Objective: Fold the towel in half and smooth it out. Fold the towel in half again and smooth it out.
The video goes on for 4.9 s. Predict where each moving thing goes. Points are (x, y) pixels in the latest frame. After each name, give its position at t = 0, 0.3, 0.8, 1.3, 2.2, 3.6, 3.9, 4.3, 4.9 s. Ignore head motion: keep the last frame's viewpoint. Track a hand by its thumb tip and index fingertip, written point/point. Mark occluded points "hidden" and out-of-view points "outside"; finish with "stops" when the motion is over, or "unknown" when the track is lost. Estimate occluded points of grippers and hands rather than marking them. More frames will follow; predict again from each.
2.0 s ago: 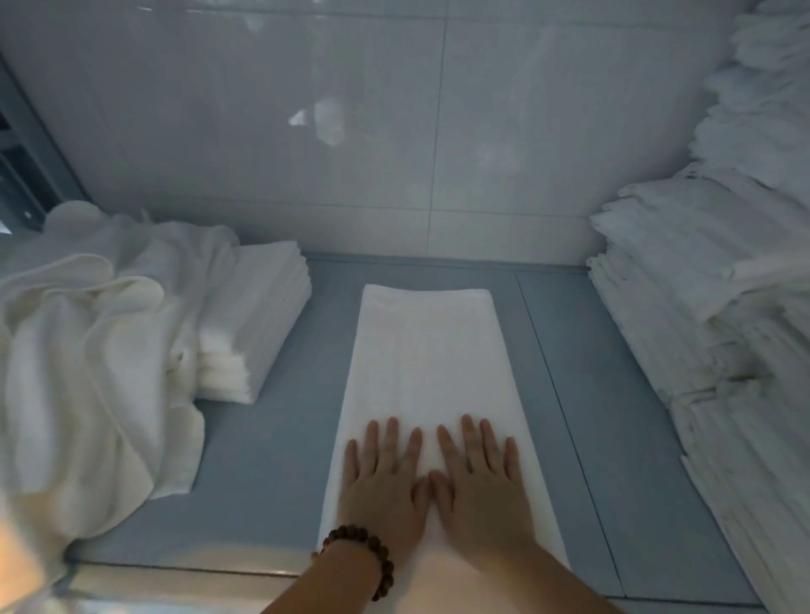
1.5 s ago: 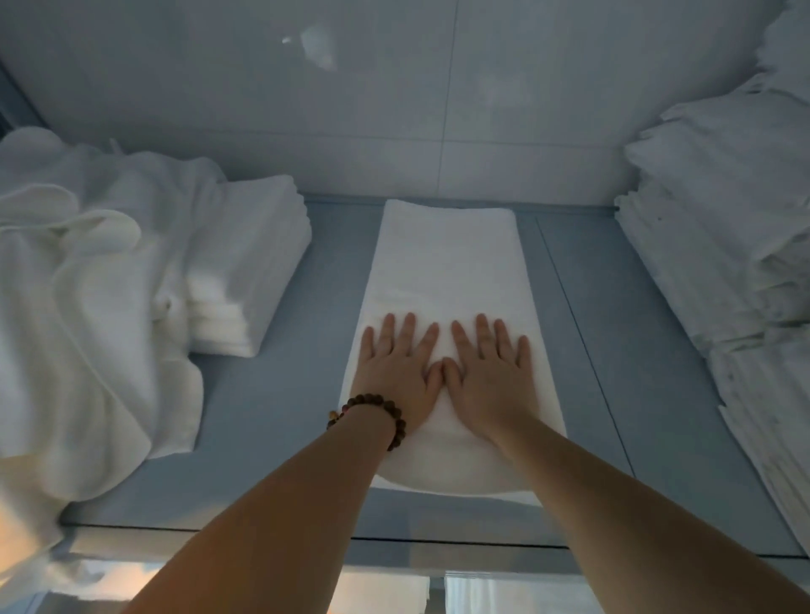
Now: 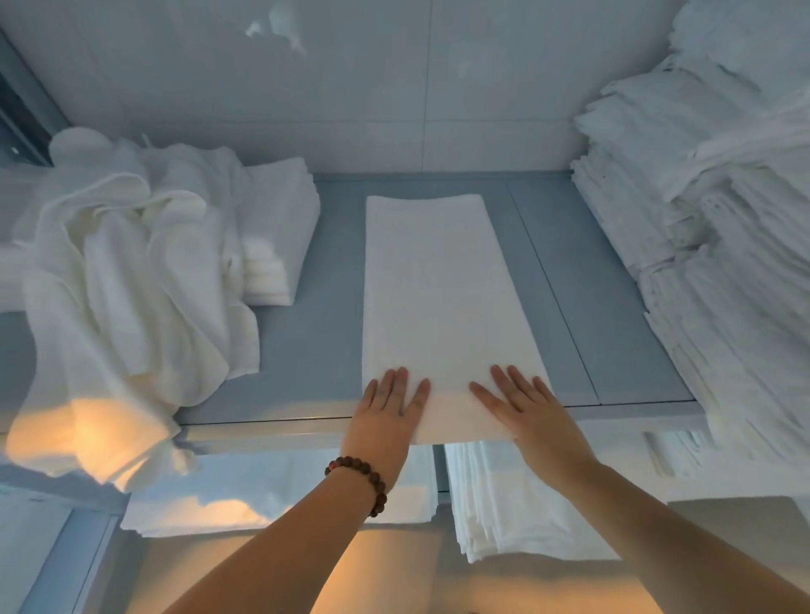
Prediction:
white towel: (440, 317) (438, 327) (436, 331) (447, 351) (453, 367) (431, 397) (435, 397) (421, 393) (484, 353)
left hand: (386, 424)/(422, 370) (370, 434)/(423, 387) (375, 440)/(423, 389) (424, 602)/(426, 565) (374, 364)/(362, 353) (435, 351)/(419, 314) (400, 358)/(385, 324) (439, 383)/(421, 342) (512, 319)/(495, 290)
right hand: (519, 420)/(478, 376) (538, 435)/(486, 390) (594, 517)/(560, 468) (733, 572)/(708, 544) (627, 338)/(634, 321) (453, 343)/(450, 309) (488, 339)/(492, 307) (475, 372)/(475, 334) (558, 317)/(562, 291)

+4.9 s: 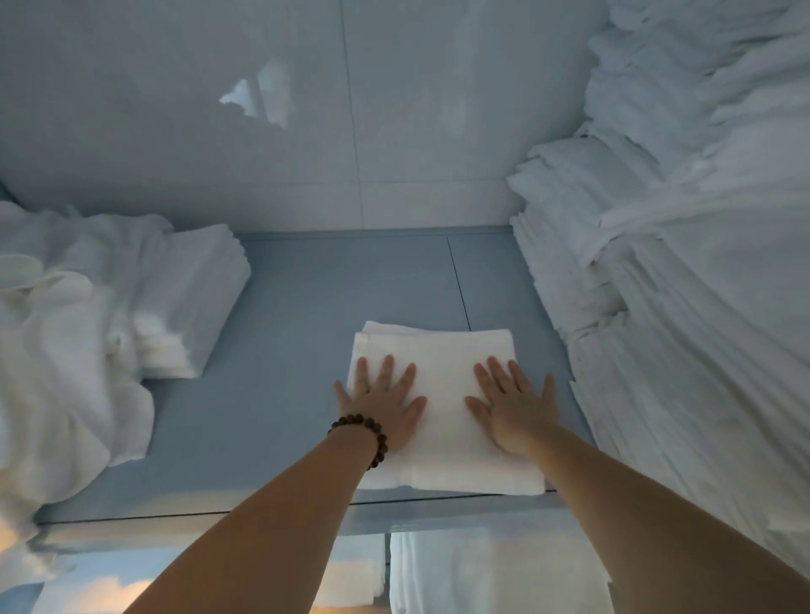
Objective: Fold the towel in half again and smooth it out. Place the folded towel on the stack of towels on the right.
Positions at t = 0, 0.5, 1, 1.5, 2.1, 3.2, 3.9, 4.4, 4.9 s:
white towel: (440, 408) (434, 406) (451, 390) (463, 326) (466, 317) (480, 296) stops
left hand: (420, 394)/(409, 360) (416, 432)/(413, 389) (451, 411)/(443, 370) (472, 335)/(463, 306) (460, 348)/(453, 320) (199, 465)/(169, 430) outside outside outside
right hand: (471, 391)/(480, 360) (444, 430)/(449, 390) (486, 405)/(489, 369) (502, 331)/(502, 304) (516, 344)/(525, 319) (305, 432)/(319, 392) outside outside outside

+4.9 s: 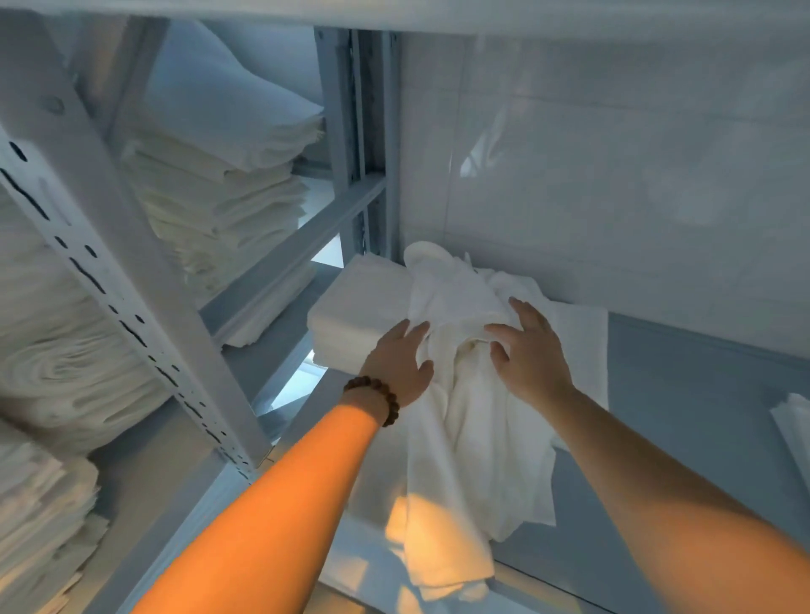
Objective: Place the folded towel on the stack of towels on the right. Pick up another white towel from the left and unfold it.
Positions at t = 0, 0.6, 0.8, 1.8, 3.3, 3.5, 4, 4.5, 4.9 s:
white towel: (462, 405) (463, 391) (468, 388) (607, 397) (669, 452) (666, 450) (654, 450) (658, 457) (655, 436)
left hand: (429, 356)/(423, 317) (460, 317)/(459, 283) (442, 307)/(462, 287) (749, 353)/(748, 366) (805, 485)/(778, 482) (733, 446)/(703, 444) outside outside (716, 417)/(714, 420)
right hand: (494, 342)/(487, 326) (483, 322)/(474, 301) (512, 310)/(503, 301) outside outside outside outside outside outside

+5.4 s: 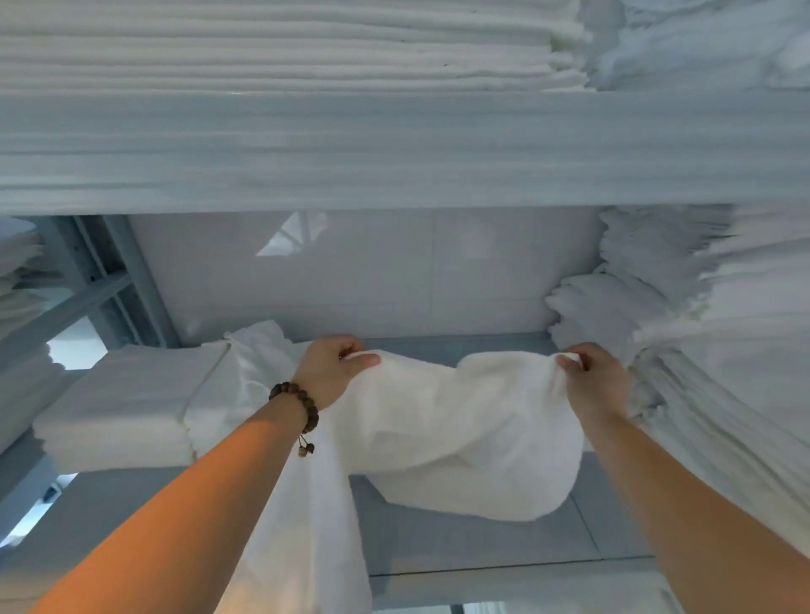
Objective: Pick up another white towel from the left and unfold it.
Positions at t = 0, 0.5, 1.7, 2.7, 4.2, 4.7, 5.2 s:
white towel: (405, 437) (413, 469) (416, 456) (398, 480) (368, 503) (305, 534) (225, 598)
left hand: (378, 355)/(361, 367) (445, 361)/(450, 367) (383, 391)/(359, 394) (413, 386)/(406, 391) (350, 395)/(351, 390) (257, 383)/(256, 370) (153, 380)/(154, 372)
right hand: (564, 357)/(563, 361) (457, 380)/(455, 374) (553, 376)/(548, 379) (446, 389)/(444, 388) (365, 405)/(365, 402) (304, 446)/(303, 427) (245, 532)/(270, 528)

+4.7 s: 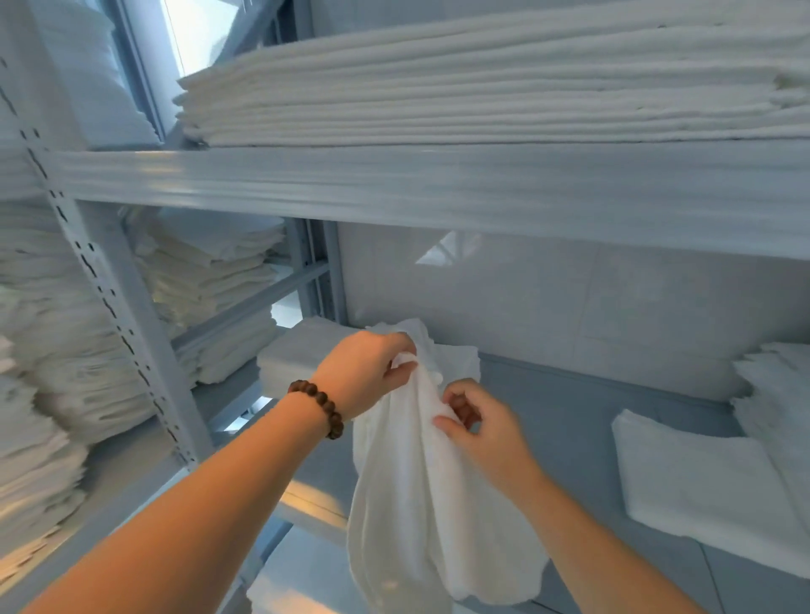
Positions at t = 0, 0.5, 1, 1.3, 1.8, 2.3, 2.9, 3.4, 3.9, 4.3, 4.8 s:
white towel: (424, 487) (365, 503) (282, 519) (217, 522) (173, 574) (228, 575) (305, 608) outside outside outside outside
left hand: (413, 358)/(413, 349) (357, 334)/(357, 330) (210, 314)/(215, 311) (111, 307)/(116, 307) (39, 325)/(42, 324) (95, 385)/(98, 386) (165, 405)/(174, 406) (219, 408)/(227, 411) (315, 449)/(317, 451) (427, 487)/(434, 485) (443, 563)/(450, 534)
right hand: (435, 421)/(439, 404) (383, 467)/(399, 473) (369, 545)/(392, 533) (341, 577)/(379, 546) (423, 601)/(442, 613) (470, 561)/outside (583, 568)/(573, 578) (652, 595)/outside (677, 584)/(676, 575) (487, 537)/(487, 523) (459, 532)/(444, 538)

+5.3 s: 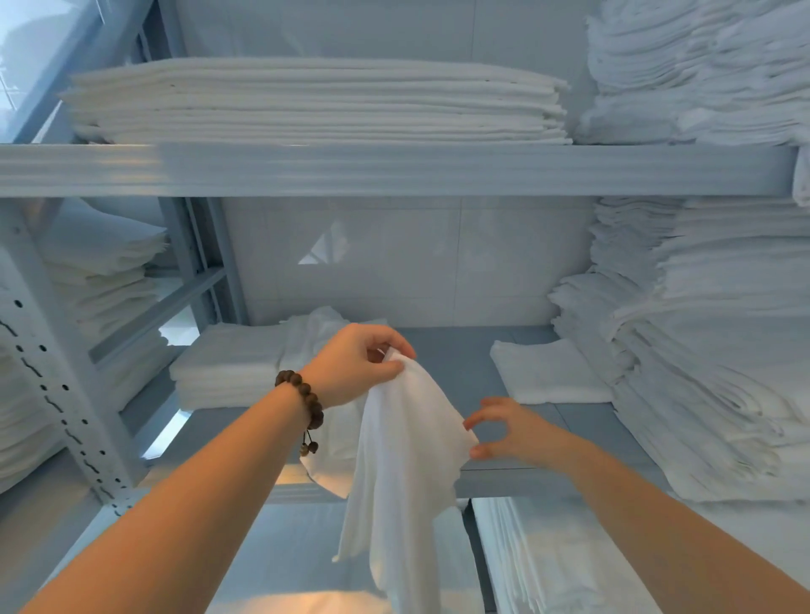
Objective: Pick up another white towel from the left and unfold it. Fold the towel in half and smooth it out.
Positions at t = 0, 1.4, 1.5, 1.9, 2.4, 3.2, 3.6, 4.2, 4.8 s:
white towel: (405, 468) (449, 495) (456, 486) (467, 455) (476, 394) (454, 408) (452, 413) (455, 430) (456, 410)
left hand: (399, 361)/(409, 359) (383, 384)/(387, 381) (390, 384)/(394, 381) (407, 378)/(409, 374) (411, 316)/(414, 316) (433, 378)/(414, 348) (426, 375)/(423, 355) (452, 441)/(439, 416) (451, 404)/(438, 384)
right hand: (468, 455)/(460, 428) (537, 399)/(549, 394) (544, 397)/(559, 394) (544, 388)/(555, 387) (533, 321)/(520, 324) (469, 360)/(481, 349) (464, 374)/(473, 358) (466, 437)/(473, 416) (462, 401)/(467, 383)

